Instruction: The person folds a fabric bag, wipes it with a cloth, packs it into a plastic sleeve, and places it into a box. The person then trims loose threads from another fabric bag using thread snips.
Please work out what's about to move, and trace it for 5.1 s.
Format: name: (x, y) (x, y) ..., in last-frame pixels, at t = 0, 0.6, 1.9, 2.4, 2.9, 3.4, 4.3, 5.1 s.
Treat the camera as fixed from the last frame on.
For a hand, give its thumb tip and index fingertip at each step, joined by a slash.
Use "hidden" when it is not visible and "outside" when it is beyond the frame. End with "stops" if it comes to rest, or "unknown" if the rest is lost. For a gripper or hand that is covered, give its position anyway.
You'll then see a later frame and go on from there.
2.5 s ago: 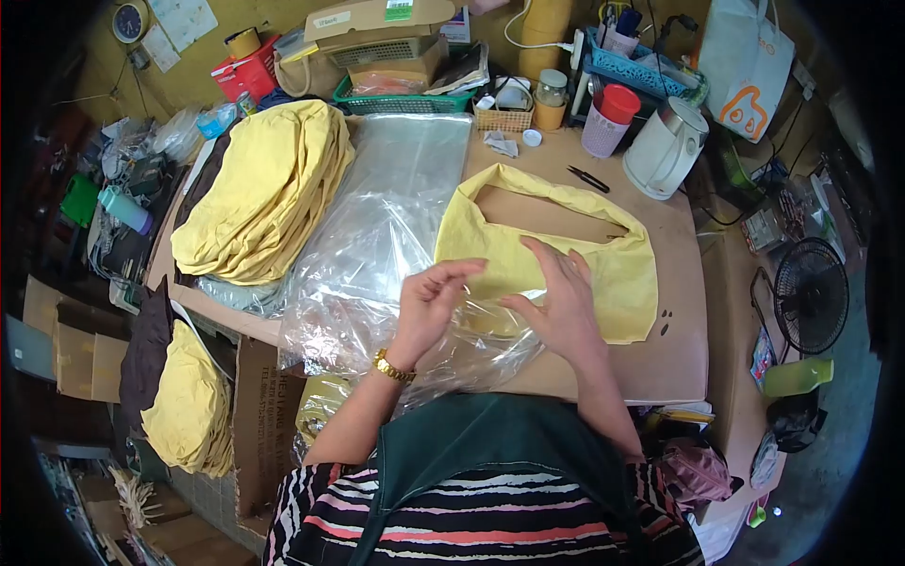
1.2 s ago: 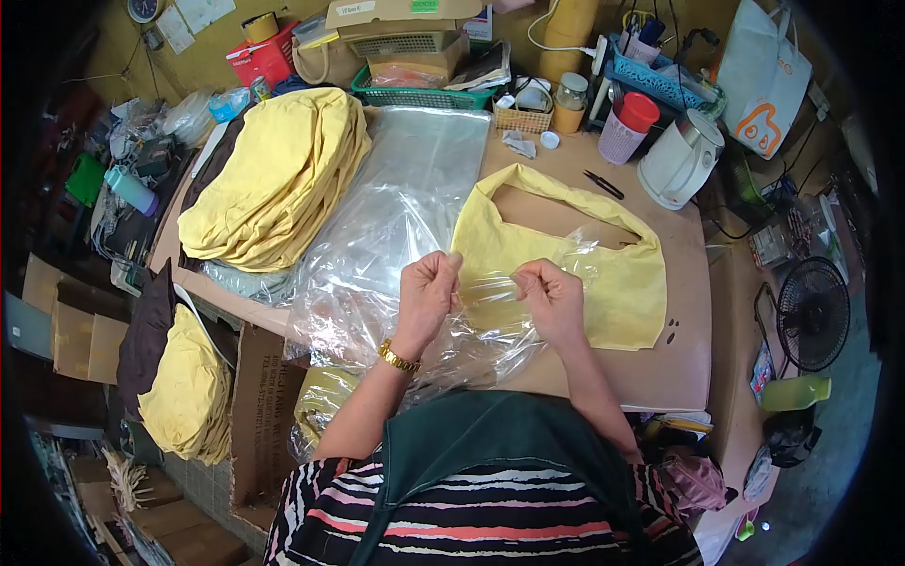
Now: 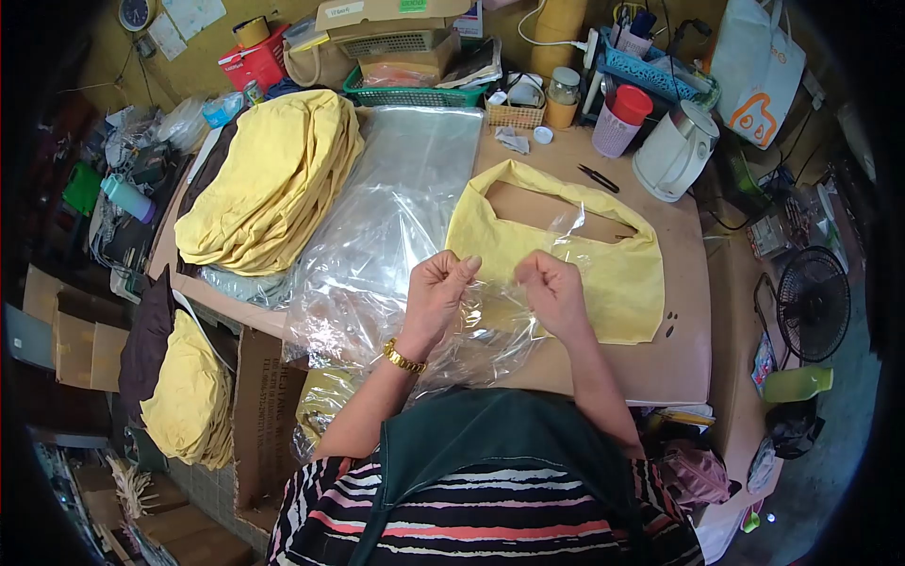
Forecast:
clear plastic sleeve: (474, 328) (481, 323) (442, 326) (482, 328) (463, 334) (422, 305) (489, 310) (488, 301)
left hand: (472, 263)/(464, 282) (484, 273)/(483, 287) (491, 275)/(475, 292) (488, 261)/(472, 275) (498, 253)/(474, 258) (347, 162)/(354, 172) (400, 211)/(413, 230) (432, 278)/(428, 280)
right hand: (513, 276)/(519, 276) (532, 257)/(531, 269) (495, 324)/(498, 274) (560, 268)/(561, 246) (525, 260)/(535, 217) (615, 400)/(596, 395) (643, 278)/(621, 289) (641, 257)/(624, 260)

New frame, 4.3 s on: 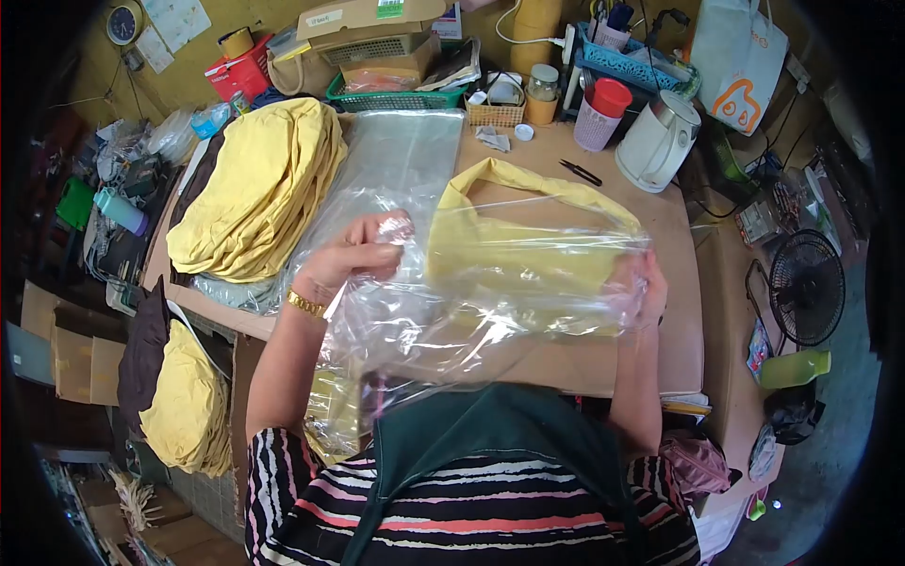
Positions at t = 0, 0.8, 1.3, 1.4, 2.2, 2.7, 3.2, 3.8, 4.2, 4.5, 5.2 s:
yellow fabric shoulder bag: (542, 258) (542, 258) (542, 258) (542, 258) (542, 258) (542, 258) (557, 265) (547, 267) (595, 306) (553, 280) (528, 259)
clear plastic sleeve: (467, 304) (468, 296) (456, 283) (434, 284) (508, 295) (489, 138) (519, 202) (517, 190) (561, 228) (384, 243) (384, 225)
left hand: (376, 212)/(389, 229) (412, 276)/(409, 278) (398, 224)/(398, 239) (348, 179)/(360, 193) (413, 283)/(420, 294) (339, 217)/(350, 173) (539, 303)/(517, 276) (521, 296)/(488, 257) (500, 308)/(486, 262) (302, 254)/(333, 279) (330, 227)/(350, 179)
right hand: (623, 267)/(601, 279) (622, 247)/(605, 250) (581, 284)/(564, 283) (545, 335)/(539, 334) (679, 275)/(664, 284) (629, 223)/(628, 203) (589, 313)/(615, 281) (614, 337)/(607, 317) (564, 257)/(553, 247) (533, 274)/(526, 262) (537, 234)/(543, 223)

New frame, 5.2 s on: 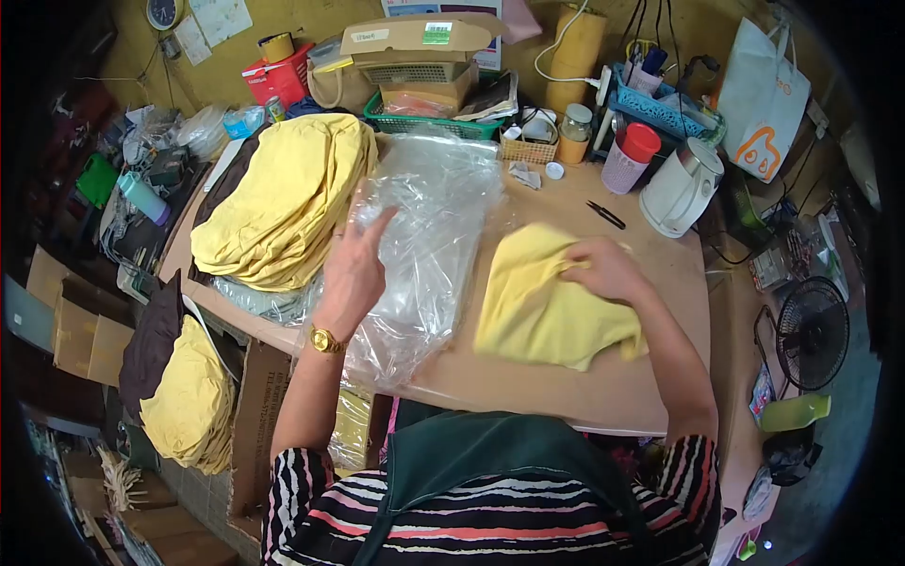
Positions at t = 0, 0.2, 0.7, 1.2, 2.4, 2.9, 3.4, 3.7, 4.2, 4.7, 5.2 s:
yellow fabric shoulder bag: (554, 300) (571, 273) (525, 206) (593, 277) (600, 282) (598, 308) (611, 301) (597, 352) (578, 329) (594, 304) (590, 285)
clear plastic sleeve: (421, 255) (439, 251) (535, 218) (568, 303) (620, 292) (601, 321) (618, 340) (609, 356) (607, 350) (593, 323) (592, 310)
left hand: (368, 251)/(393, 207) (420, 262)/(484, 195) (515, 303)/(567, 295) (542, 419)/(548, 390) (751, 375)/(744, 367) (549, 349)/(547, 289) (592, 433)/(604, 425) (594, 392)/(612, 350) (638, 421)/(672, 407) (541, 343)/(537, 317) (540, 359)/(537, 354)
right hand: (565, 276)/(570, 265) (606, 267)/(609, 271) (583, 232)/(582, 217) (634, 232)/(637, 216) (558, 301)/(560, 266) (577, 282)/(591, 251) (543, 317)/(546, 275) (545, 336)/(532, 300) (549, 299)/(547, 254) (512, 324)/(511, 279) (500, 290)/(510, 240)

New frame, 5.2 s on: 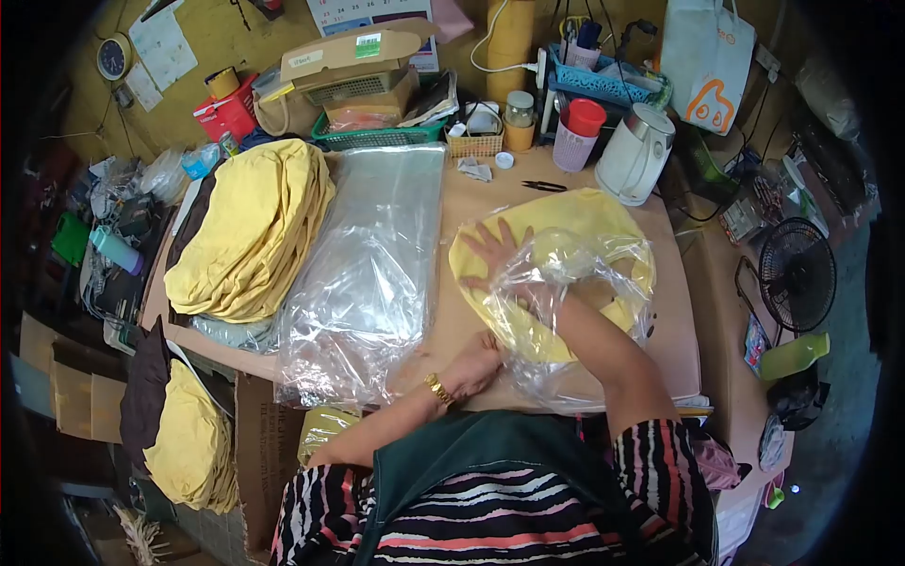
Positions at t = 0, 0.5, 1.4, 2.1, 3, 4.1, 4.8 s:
yellow fabric shoulder bag: (554, 266) (571, 281) (536, 295) (403, 282) (414, 312) (427, 306) (442, 301)
clear plastic sleeve: (559, 290) (572, 299) (553, 307) (483, 275) (485, 304) (482, 302) (493, 299)
left hand: (512, 346)/(510, 343) (474, 316)/(482, 313) (462, 309)/(473, 315) (339, 347)/(343, 355) (363, 216)/(356, 193) (378, 204)/(358, 207) (378, 252)/(359, 265)
right hand: (464, 286)/(467, 235) (521, 262)/(535, 225) (598, 386)/(575, 356) (638, 311)/(633, 315) (580, 238)/(615, 198) (605, 282)/(613, 290) (617, 294)/(619, 286)

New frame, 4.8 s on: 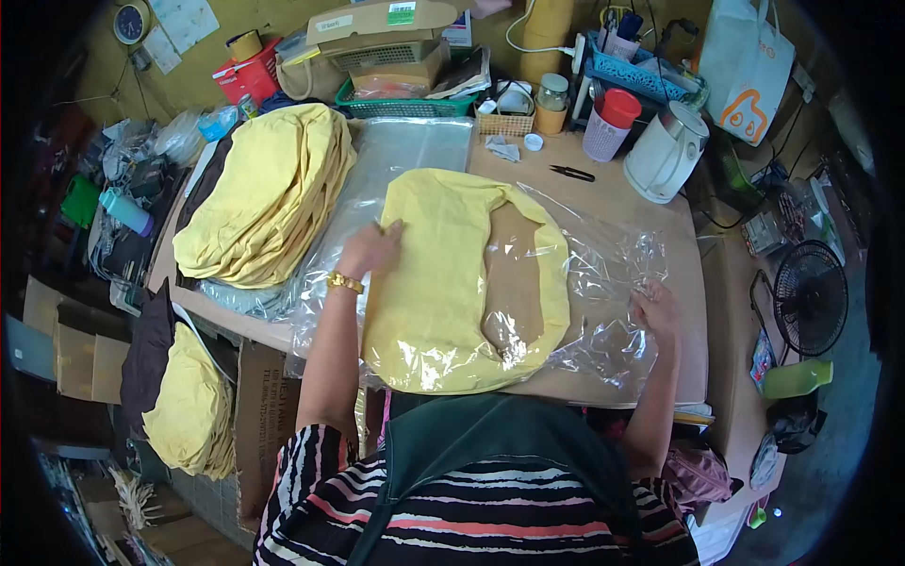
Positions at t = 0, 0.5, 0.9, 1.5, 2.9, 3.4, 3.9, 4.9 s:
yellow fabric shoulder bag: (460, 280) (444, 252) (419, 181) (412, 280) (422, 288) (413, 291) (412, 294) (428, 300)
clear plastic sleeve: (512, 283) (510, 254) (463, 128) (475, 280) (480, 250) (469, 245) (466, 239) (481, 250)
left hand: (398, 224)/(376, 236) (391, 200)/(367, 170) (374, 210)/(378, 190) (368, 270)/(350, 223) (332, 123)/(328, 119) (348, 114)/(329, 100) (327, 54)/(323, 83) (307, 66)/(302, 98)
right hand: (636, 291)/(639, 283) (655, 219)/(655, 201) outside (612, 277)/(622, 261) (648, 245)/(640, 226) (649, 249)/(661, 242) (659, 229)/(663, 229) (692, 241)/(685, 244)

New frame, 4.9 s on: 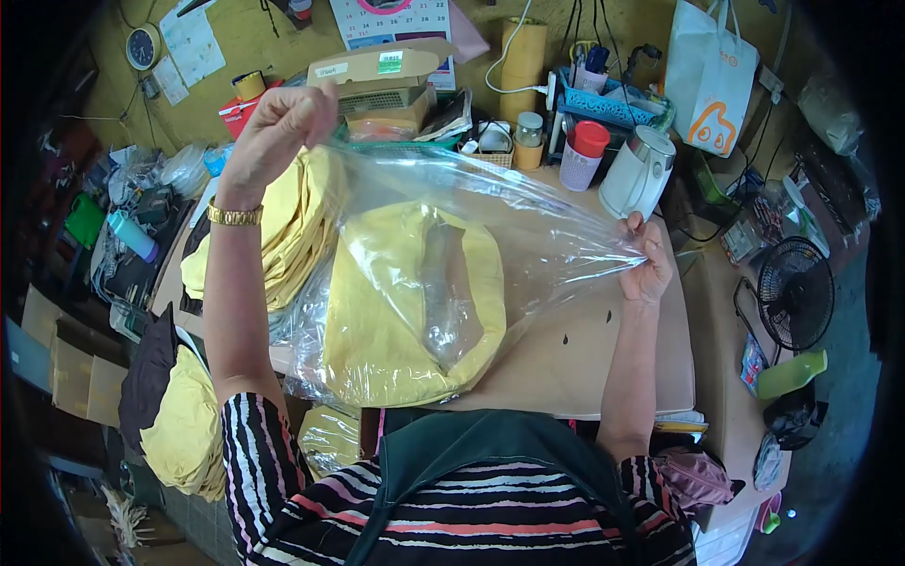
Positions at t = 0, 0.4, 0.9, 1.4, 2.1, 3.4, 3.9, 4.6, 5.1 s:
clear plastic sleeve: (452, 262) (448, 286) (445, 291) (439, 300) (433, 303) (419, 303) stops
left hand: (317, 116)/(311, 140) (423, 160)/(421, 132) (512, 268)/(531, 222) (491, 281)/(504, 281) (505, 290)/(501, 287) (500, 288)/(498, 282) (504, 302)/(505, 291) (514, 305)/(518, 290) (507, 295)/(499, 289)
right hand: (652, 247)/(648, 252) (642, 238)/(638, 230) (544, 235)/(546, 241) (517, 245)/(522, 230) (541, 231)/(544, 209) (524, 291)/(519, 288) (518, 293)/(516, 280) (526, 288)/(518, 293) (517, 284)/(517, 299)

